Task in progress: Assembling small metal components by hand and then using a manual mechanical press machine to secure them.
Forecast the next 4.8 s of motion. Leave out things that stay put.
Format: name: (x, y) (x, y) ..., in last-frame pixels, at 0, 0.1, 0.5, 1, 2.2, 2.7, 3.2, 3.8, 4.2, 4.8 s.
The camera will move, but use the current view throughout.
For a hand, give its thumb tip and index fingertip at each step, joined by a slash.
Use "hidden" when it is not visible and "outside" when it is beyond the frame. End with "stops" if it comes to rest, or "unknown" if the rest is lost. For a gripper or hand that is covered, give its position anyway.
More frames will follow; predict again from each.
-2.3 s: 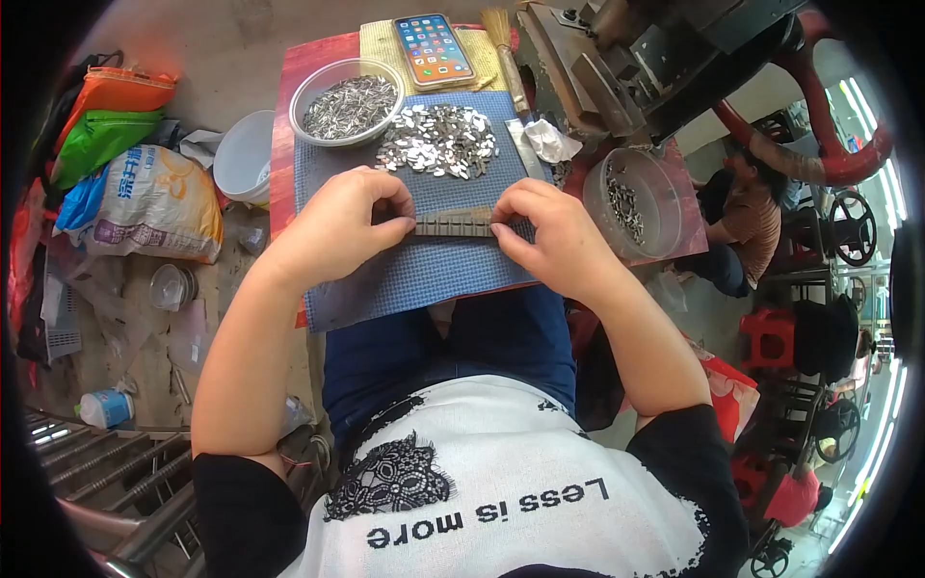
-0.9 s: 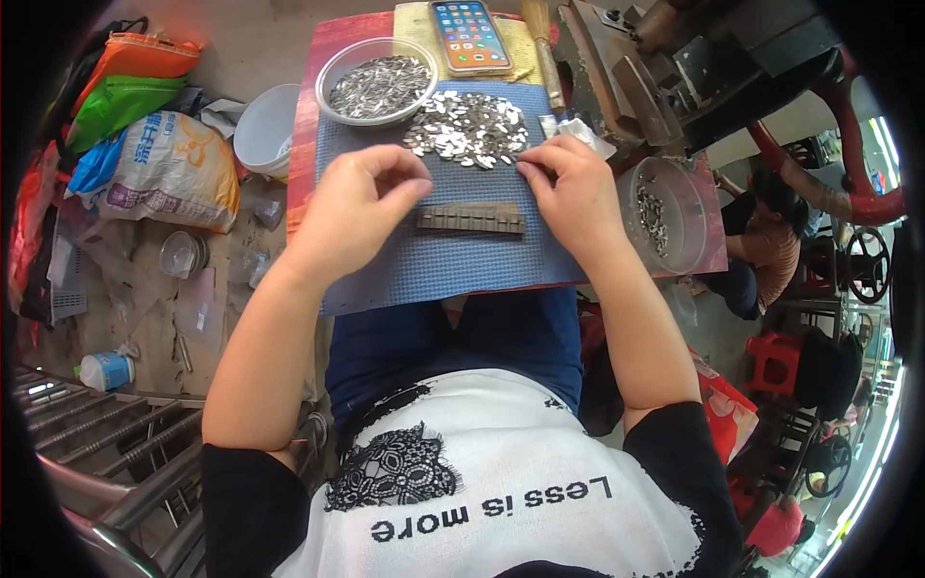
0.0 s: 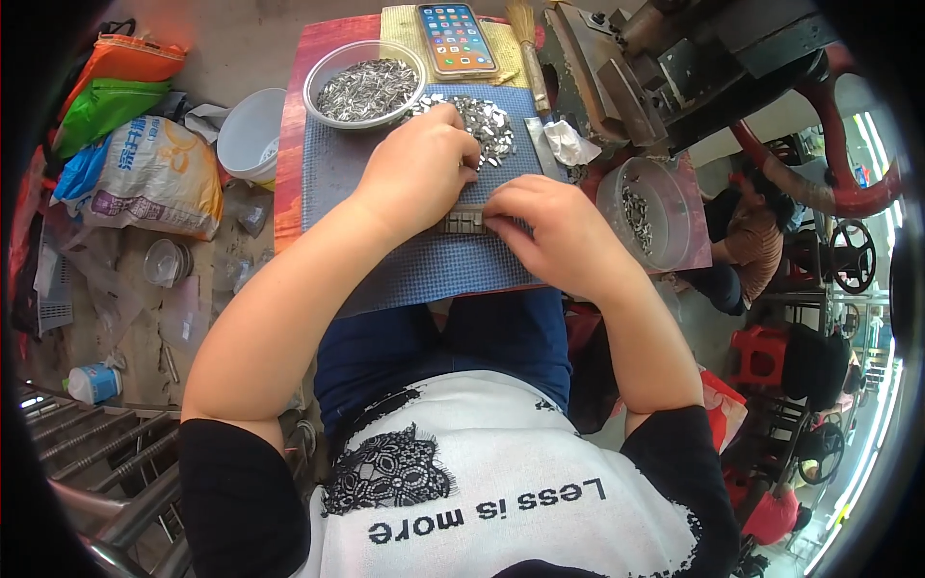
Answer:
left hand: (467, 170)/(465, 160) (468, 170)/(467, 154) (430, 175)/(426, 169) (432, 221)/(429, 204) (450, 213)/(445, 202) (423, 228)/(420, 199) (374, 147)/(364, 109) (378, 102)/(378, 86) (377, 90)/(378, 76) (373, 71)/(376, 57)
right hand: (497, 227)/(492, 213) (504, 193)/(505, 185) (498, 162)/(509, 155) (480, 227)/(471, 212) (487, 225)/(490, 213) (516, 205)/(522, 198) (509, 190)/(523, 192) (439, 100)/(450, 101) (368, 71)/(381, 77) (370, 41)/(380, 57)

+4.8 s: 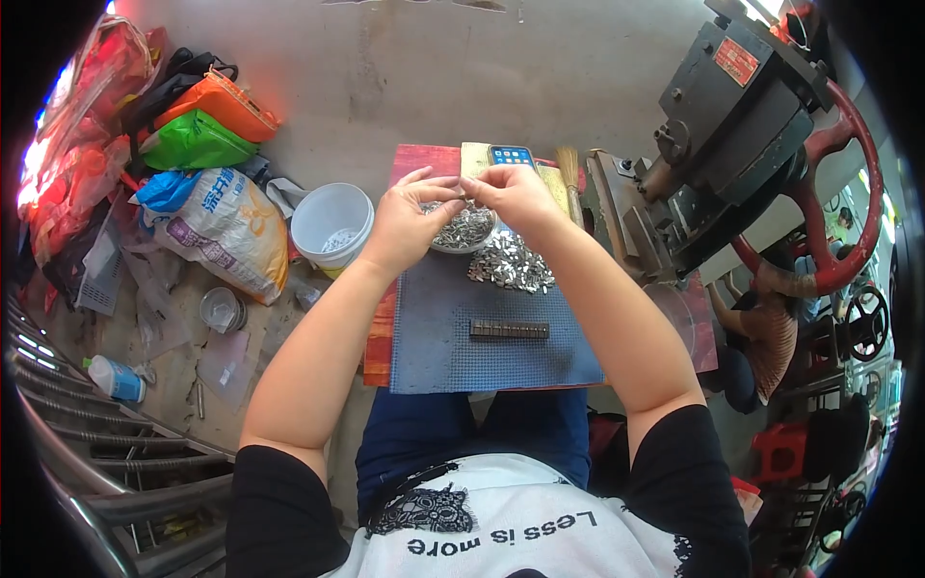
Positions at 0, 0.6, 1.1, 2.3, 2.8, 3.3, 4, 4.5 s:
slotted dark metal jig bar: (509, 331) (509, 331) (480, 322) (490, 329) (504, 327) (509, 329) (513, 330) (503, 332)
flat grey metal strip: (577, 277) (577, 277) (577, 277) (577, 277) (577, 277) (577, 277) (579, 273) (504, 325)
left hand: (461, 207)/(462, 194) (463, 208)/(444, 197) (481, 335)/(463, 317) (480, 336)/(466, 324) (478, 335)/(464, 322) (476, 337)/(464, 325) (481, 334)/(468, 322) (471, 319)/(468, 318)
right hand: (459, 181)/(464, 194) (455, 201)/(461, 206) (481, 313)/(486, 306) (502, 323)/(509, 311) (533, 324)/(533, 314) (550, 319)/(550, 316) (576, 291)/(592, 289) (533, 337)/(529, 318)

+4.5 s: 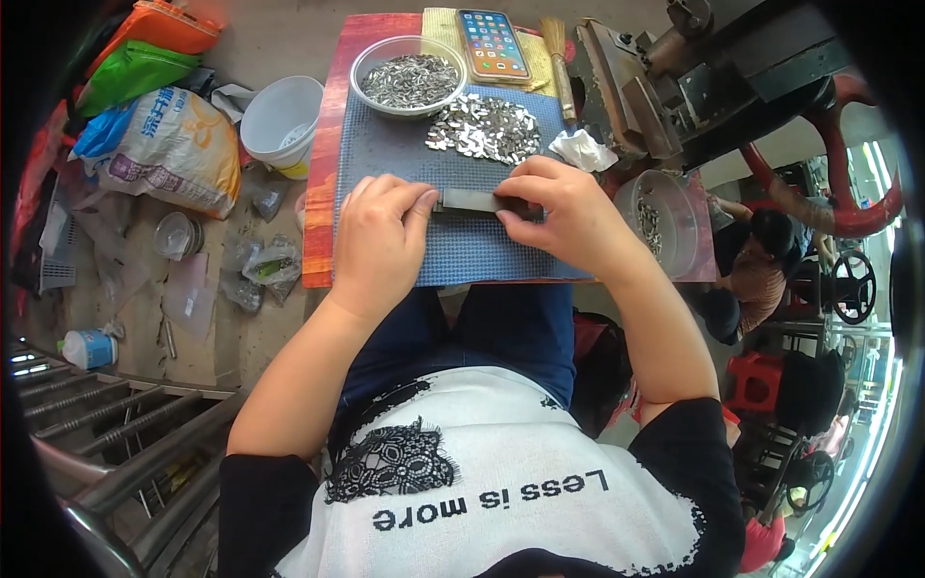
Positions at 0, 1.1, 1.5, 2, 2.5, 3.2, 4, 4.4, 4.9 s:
slotted dark metal jig bar: (471, 211) (648, 111) (638, 119) (634, 116) (629, 93) (629, 100) (676, 223) (674, 190) (512, 186)
flat grey metal strip: (471, 199) (674, 107) (662, 117) (660, 115) (649, 90) (649, 98) (693, 222) (686, 189) (529, 177)
red press handwheel: (818, 152) (818, 152) (818, 152) (818, 152) (830, 139) (836, 142) (830, 150) stops
left hand: (430, 195)/(427, 195) (646, 172)/(626, 58) (648, 161)/(623, 57) (654, 168)/(618, 54) (645, 139)/(608, 24) (648, 143)/(602, 28) (667, 254)/(718, 145) (571, 223)/(565, 102) (480, 140)/(463, 82)
right hand: (509, 217)/(503, 193) (670, 129)/(680, 128) (668, 123)/(668, 121) (735, 148)/(719, 158) (833, 196)/(833, 199) (813, 194)/(813, 198) (690, 196)/(667, 196) (671, 191)/(679, 189) (514, 205)/(525, 171)

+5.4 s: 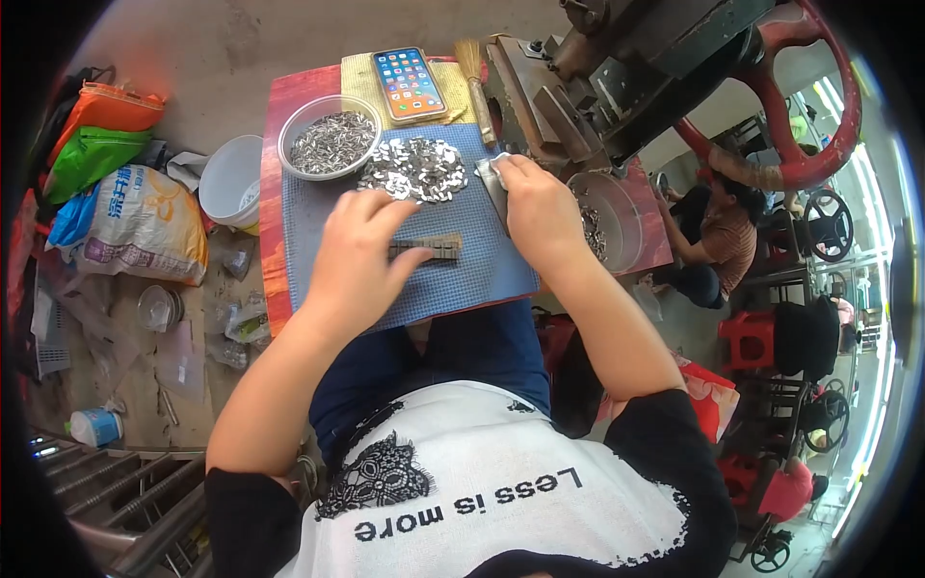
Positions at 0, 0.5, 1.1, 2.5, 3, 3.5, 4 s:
slotted dark metal jig bar: (422, 251) (374, 247) (374, 247) (437, 247) (415, 251) stops
crumpled white tissue: (500, 162) (515, 174) hidden hidden hidden hidden hidden
left hand: (422, 253)/(413, 210) (509, 229)/(487, 143) (500, 231)/(479, 145) (435, 194)/(430, 183) (375, 255)/(368, 249) (412, 214)/(412, 199) (410, 199)/(409, 187)
right hand: (508, 186)/(499, 169) (529, 199)/(529, 190) (605, 168)/(598, 158) (465, 243)/(462, 231) (462, 245)/(458, 235) (452, 193)/(455, 183) (441, 247)/(445, 237)

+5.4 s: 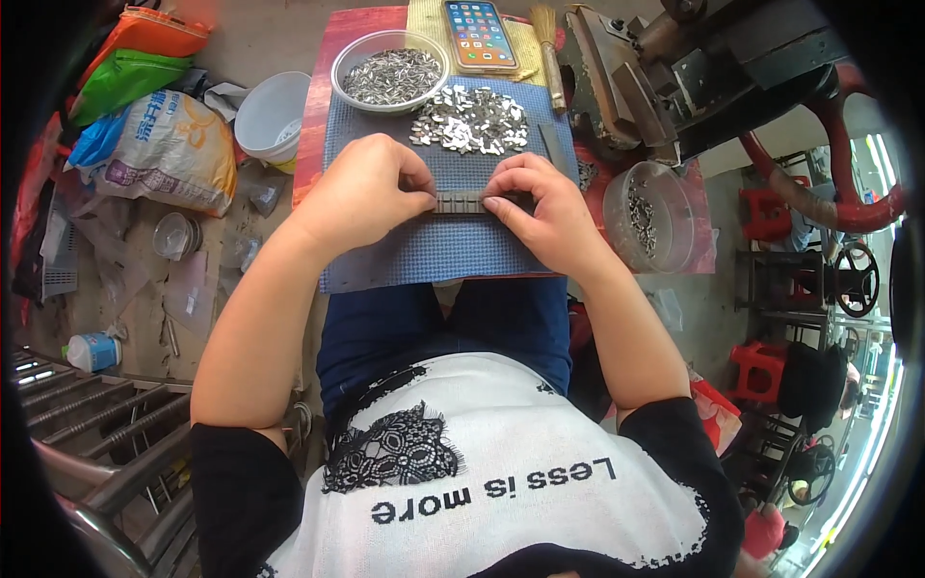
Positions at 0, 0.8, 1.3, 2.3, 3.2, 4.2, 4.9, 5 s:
left hand: (422, 205)/(420, 197) (450, 159)/(445, 148) (437, 202)/(432, 188) (441, 163)/(436, 159) (417, 221)/(416, 187) (389, 85)/(391, 73) (392, 72)/(400, 54) (393, 70)/(400, 54)
right hand: (490, 205)/(490, 193) (484, 152)/(489, 142) (472, 198)/(473, 187) (478, 207)/(478, 197) (500, 219)/(503, 190) (441, 82)/(446, 73) (387, 59)/(401, 62) (389, 57)/(404, 62)

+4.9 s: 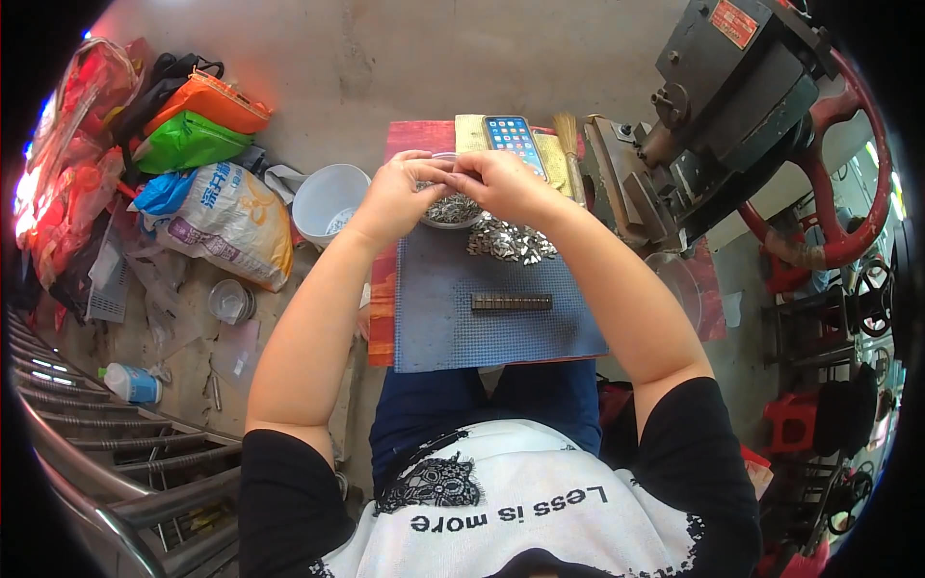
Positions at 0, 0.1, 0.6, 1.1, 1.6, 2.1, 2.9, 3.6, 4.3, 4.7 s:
slotted dark metal jig bar: (512, 302) (512, 302) (512, 302) (512, 302) (512, 302) (479, 293) (480, 294) (490, 297) (507, 300) (512, 299)
left hand: (450, 191)/(455, 174) (450, 189)/(455, 174) (449, 188)/(452, 177) (451, 189)/(439, 180) (453, 184)/(441, 178) (474, 301)/(460, 282) (482, 307)/(466, 294) stops
right hand: (446, 180)/(456, 181) (448, 178)/(459, 180) (442, 178)/(453, 180) (438, 171)/(447, 173) (442, 170)/(450, 175) (479, 285)/(484, 285) (487, 290)/(492, 285) (504, 293)/(509, 285) (526, 296)/(530, 287) (547, 295)/(549, 288)

